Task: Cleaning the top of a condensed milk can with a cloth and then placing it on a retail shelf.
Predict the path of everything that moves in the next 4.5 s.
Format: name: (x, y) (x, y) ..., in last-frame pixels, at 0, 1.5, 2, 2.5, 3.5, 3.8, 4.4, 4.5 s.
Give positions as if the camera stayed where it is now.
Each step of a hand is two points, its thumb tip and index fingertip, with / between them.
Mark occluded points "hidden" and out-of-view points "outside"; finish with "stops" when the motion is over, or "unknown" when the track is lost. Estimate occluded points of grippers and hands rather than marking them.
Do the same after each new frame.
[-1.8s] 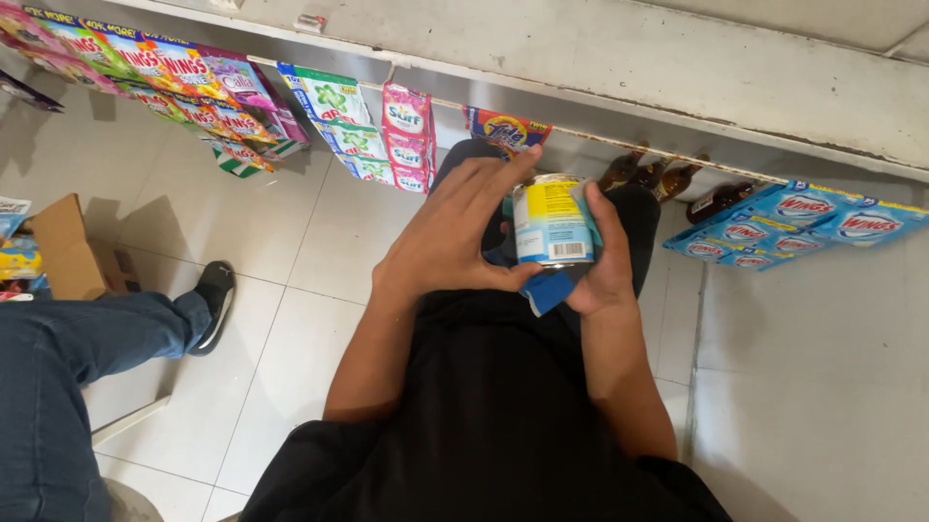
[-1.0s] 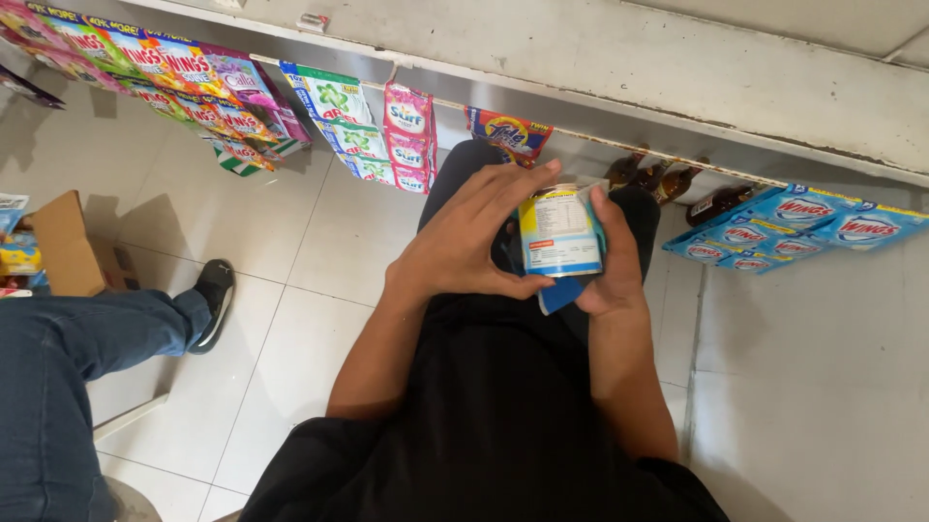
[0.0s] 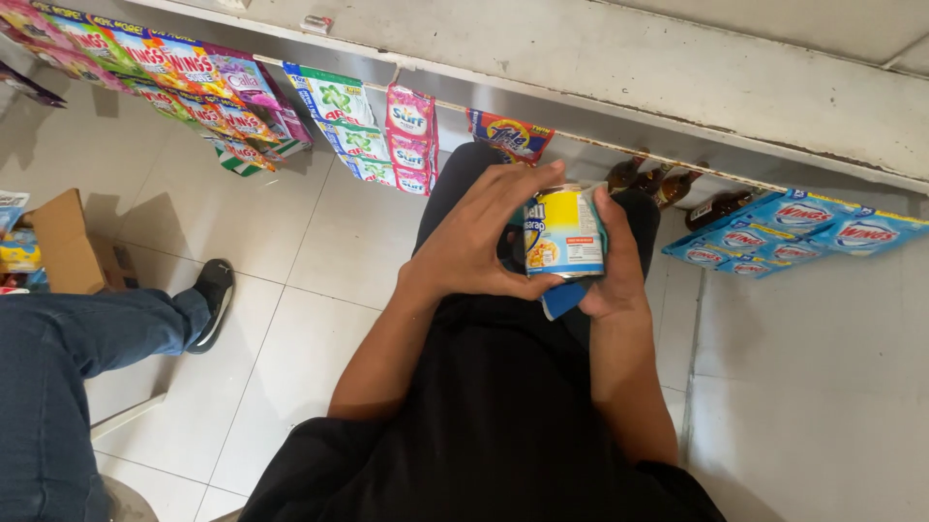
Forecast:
left hand: (564, 282)/(557, 171) (557, 273)/(547, 156) (562, 284)/(561, 165) (570, 293)/(561, 173) (579, 295)/(585, 194) (561, 295)/(566, 181) (562, 292)/(563, 192) (562, 289)/(562, 190)
right hand: (607, 194)/(565, 193) (620, 189)/(571, 185) (612, 192)/(570, 189) (589, 210)/(560, 210) (599, 214)/(572, 208) (643, 203)/(586, 185) (606, 209)/(573, 204) (591, 212)/(565, 203)

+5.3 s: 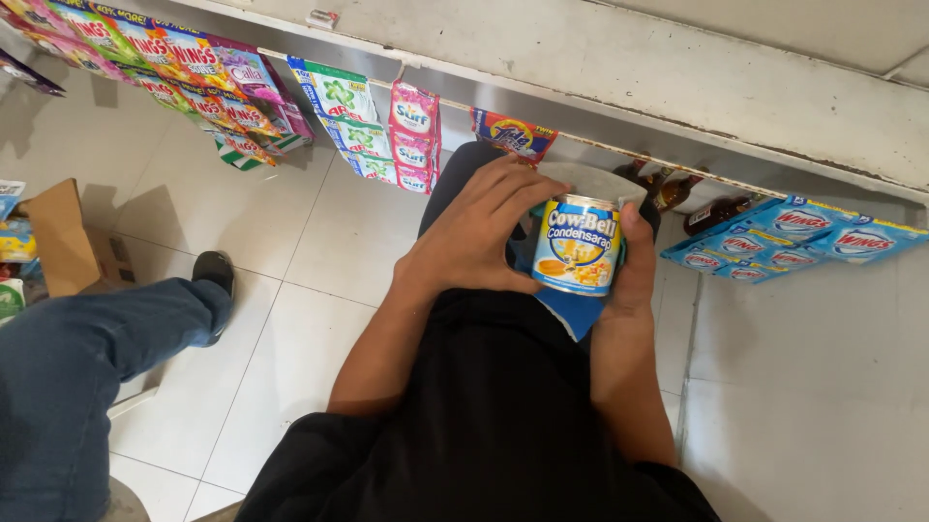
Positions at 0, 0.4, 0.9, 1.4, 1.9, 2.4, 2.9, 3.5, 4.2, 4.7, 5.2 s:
yellow and blue condensed milk can: (578, 245) (570, 217) (567, 218) (570, 231) (572, 232) (570, 230) (569, 229) (570, 232) (577, 226) (586, 219) (577, 202)
blue, grey and teal cloth: (575, 309) (569, 292) (564, 292) (565, 298) (566, 299) (565, 298) (565, 297) (566, 301) (566, 292) (571, 290) (584, 276)
left hand: (559, 287)/(563, 185) (558, 261)/(552, 161) (544, 259)/(557, 169) (540, 261)/(567, 182) (543, 260)/(569, 183) (543, 259)/(568, 179) (542, 259)/(566, 180) (564, 288)/(563, 174) (581, 264)/(560, 181) (599, 271)/(583, 172) (592, 240)/(560, 156)
right hand: (639, 215)/(591, 203) (616, 211)/(577, 197) (611, 214)/(576, 203) (622, 212)/(580, 203) (624, 212)/(584, 202) (621, 210)/(581, 205) (621, 208)/(581, 205) (630, 203)/(581, 197) (640, 189)/(589, 190) (644, 183)/(596, 191) (631, 185)/(582, 187)

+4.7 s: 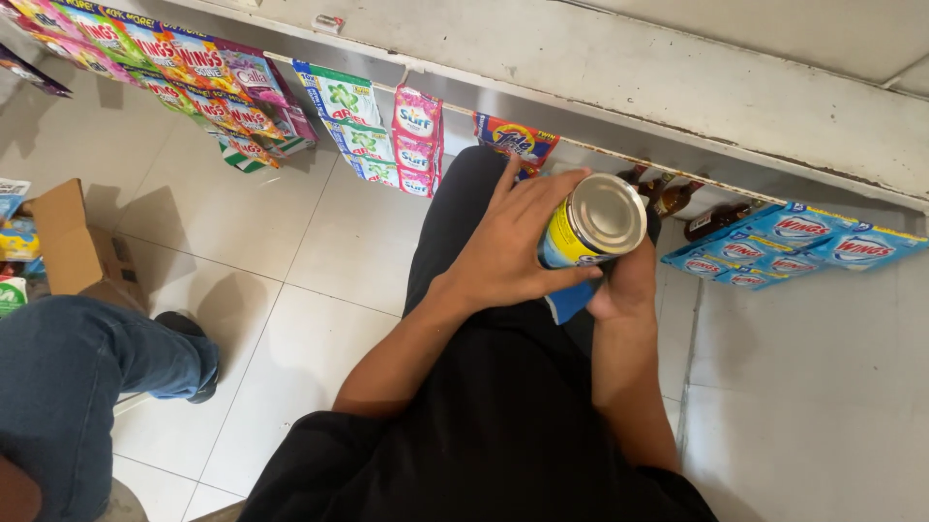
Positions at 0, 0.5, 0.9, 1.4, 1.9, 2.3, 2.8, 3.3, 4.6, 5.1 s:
yellow and blue condensed milk can: (592, 222) (583, 205) (591, 220) (570, 201) (567, 203) (565, 198) (562, 193) (545, 181) (561, 191) (546, 182)
blue, grey and teal cloth: (575, 293) (588, 279) (590, 286) (595, 272) (601, 266) (596, 269) (598, 263) (581, 267) (601, 265) (588, 263)
left hand: (604, 274)/(590, 176) (598, 243)/(568, 159) (603, 255)/(580, 171) (587, 243)/(551, 155) (586, 238)/(550, 154) (582, 251)/(532, 152) (582, 235)/(536, 146) (582, 238)/(513, 132) (586, 251)/(531, 141) (572, 236)/(513, 133)
right hand: (650, 188)/(602, 194) (636, 190)/(587, 191) (650, 192)/(599, 189) (657, 191)/(593, 186) (671, 196)/(621, 188) (664, 202)/(605, 184) (672, 198)/(618, 180) (646, 200)/(577, 182) (667, 197)/(605, 175) (659, 200)/(605, 182)

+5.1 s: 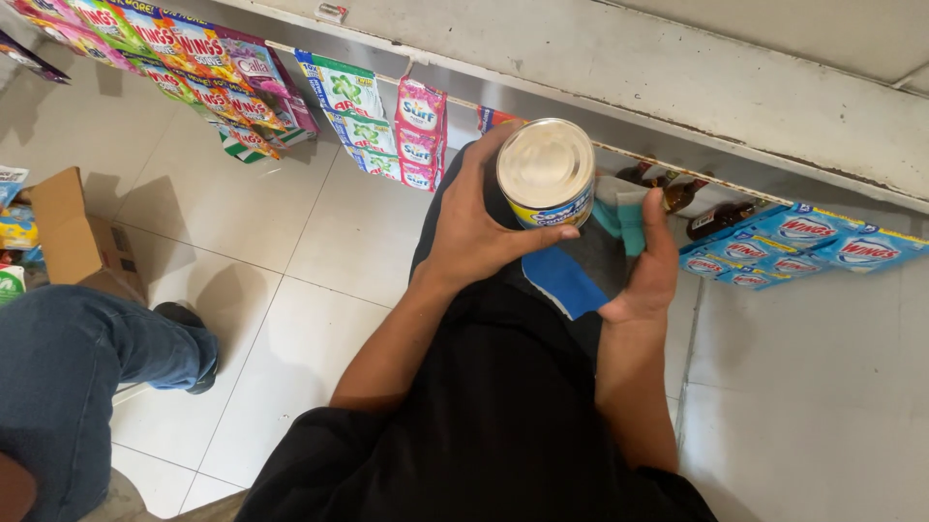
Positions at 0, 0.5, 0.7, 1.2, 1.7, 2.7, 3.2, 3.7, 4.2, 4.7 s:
yellow and blue condensed milk can: (547, 175) (552, 185) (565, 195) (540, 174) (555, 177) (544, 175) (572, 196) (565, 207) stops
blue, grey and teal cloth: (589, 258) (588, 268) (592, 268) (577, 263) (591, 259) (587, 261) (626, 238) (628, 210) (617, 217) (626, 222)
left hand: (574, 231)/(514, 125) (577, 252)/(518, 130) (583, 257)/(546, 145) (571, 237)/(504, 120) (578, 233)/(527, 129) (572, 235)/(507, 120) (596, 252)/(562, 142) (583, 255)/(573, 154) (568, 260)/(576, 158) (586, 253)/(565, 128)
right hand: (662, 195)/(608, 176) (649, 197)/(582, 187) (648, 202)/(596, 176) (638, 199)/(566, 171) (657, 200)/(598, 177) (653, 200)/(603, 174) (689, 202)/(654, 184) (655, 228)/(614, 186) (635, 232)/(610, 204) (660, 244)/(623, 209)

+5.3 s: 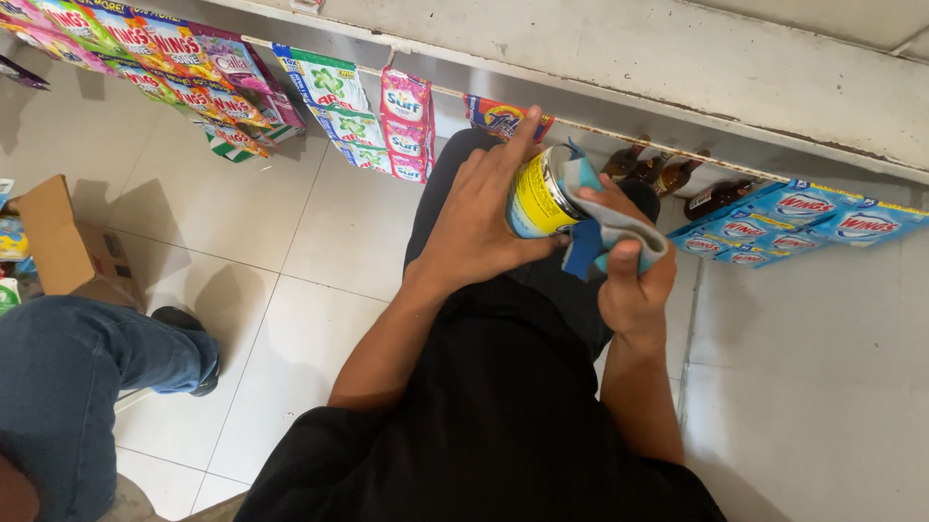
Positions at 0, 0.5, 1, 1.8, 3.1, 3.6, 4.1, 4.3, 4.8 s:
yellow and blue condensed milk can: (544, 194) (546, 206) (537, 182) (531, 180) (527, 173) (533, 175) (559, 218) (560, 216) (541, 182)
blue, grey and teal cloth: (605, 218) (593, 218) (604, 228) (607, 210) (605, 209) (606, 219) (614, 216) (626, 211) (608, 229)
left hand: (566, 242)/(534, 114) (565, 251)/(544, 125) (552, 228)/(511, 104) (550, 231)/(507, 104) (552, 224)/(499, 102) (552, 228)/(506, 106) (575, 268)/(564, 152) (577, 265)/(563, 145) (561, 224)/(518, 111)
right hand: (633, 242)/(592, 204) (593, 244)/(565, 194) (635, 236)/(594, 202) (618, 227)/(597, 189) (623, 222)/(599, 187) (624, 239)/(590, 196) (632, 251)/(596, 202) (644, 234)/(612, 184) (637, 252)/(591, 208)

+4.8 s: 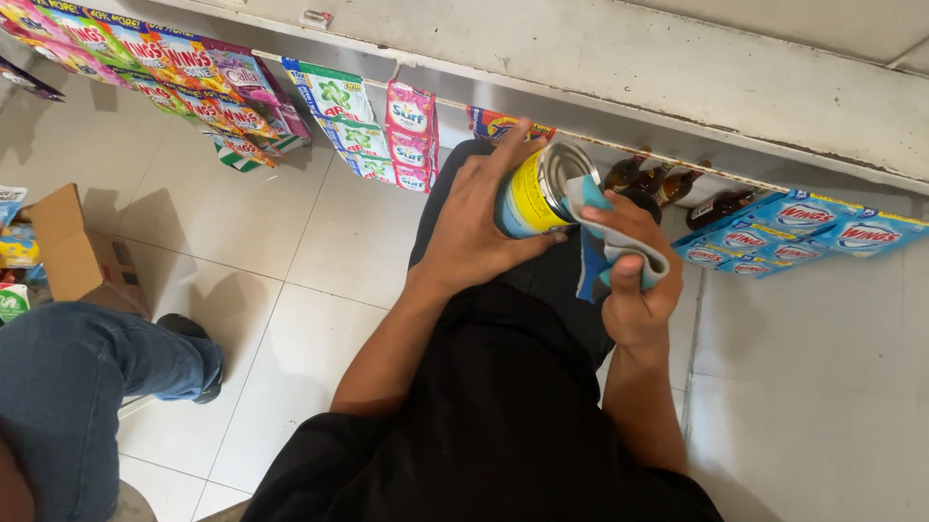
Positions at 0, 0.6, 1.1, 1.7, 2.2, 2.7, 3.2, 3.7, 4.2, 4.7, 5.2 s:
yellow and blue condensed milk can: (544, 191) (564, 223) (552, 200) (555, 208) (544, 193) (518, 179) (517, 176) (527, 183) (551, 202) (554, 192) (543, 186)
blue, grey and teal cloth: (610, 238) (624, 218) (620, 226) (604, 227) (613, 214) (577, 232) (583, 224) (595, 221) (604, 229) (601, 220) (600, 207)
left hand: (564, 233)/(522, 123) (573, 267)/(566, 160) (571, 242)/(537, 131) (572, 250)/(552, 142) (574, 237)/(521, 125) (525, 205)/(489, 109) (535, 214)/(486, 111) (543, 222)/(500, 116) (569, 252)/(535, 133) (565, 227)/(529, 130) (580, 220)/(519, 135)
right hand: (638, 260)/(594, 217) (632, 238)/(607, 190) (654, 235)/(612, 205) (611, 254)/(586, 200) (617, 239)/(601, 185) (565, 270)/(569, 196) (590, 249)/(589, 184) (613, 235)/(589, 199) (608, 228)/(574, 185) (623, 222)/(578, 180) (625, 217)/(576, 179)

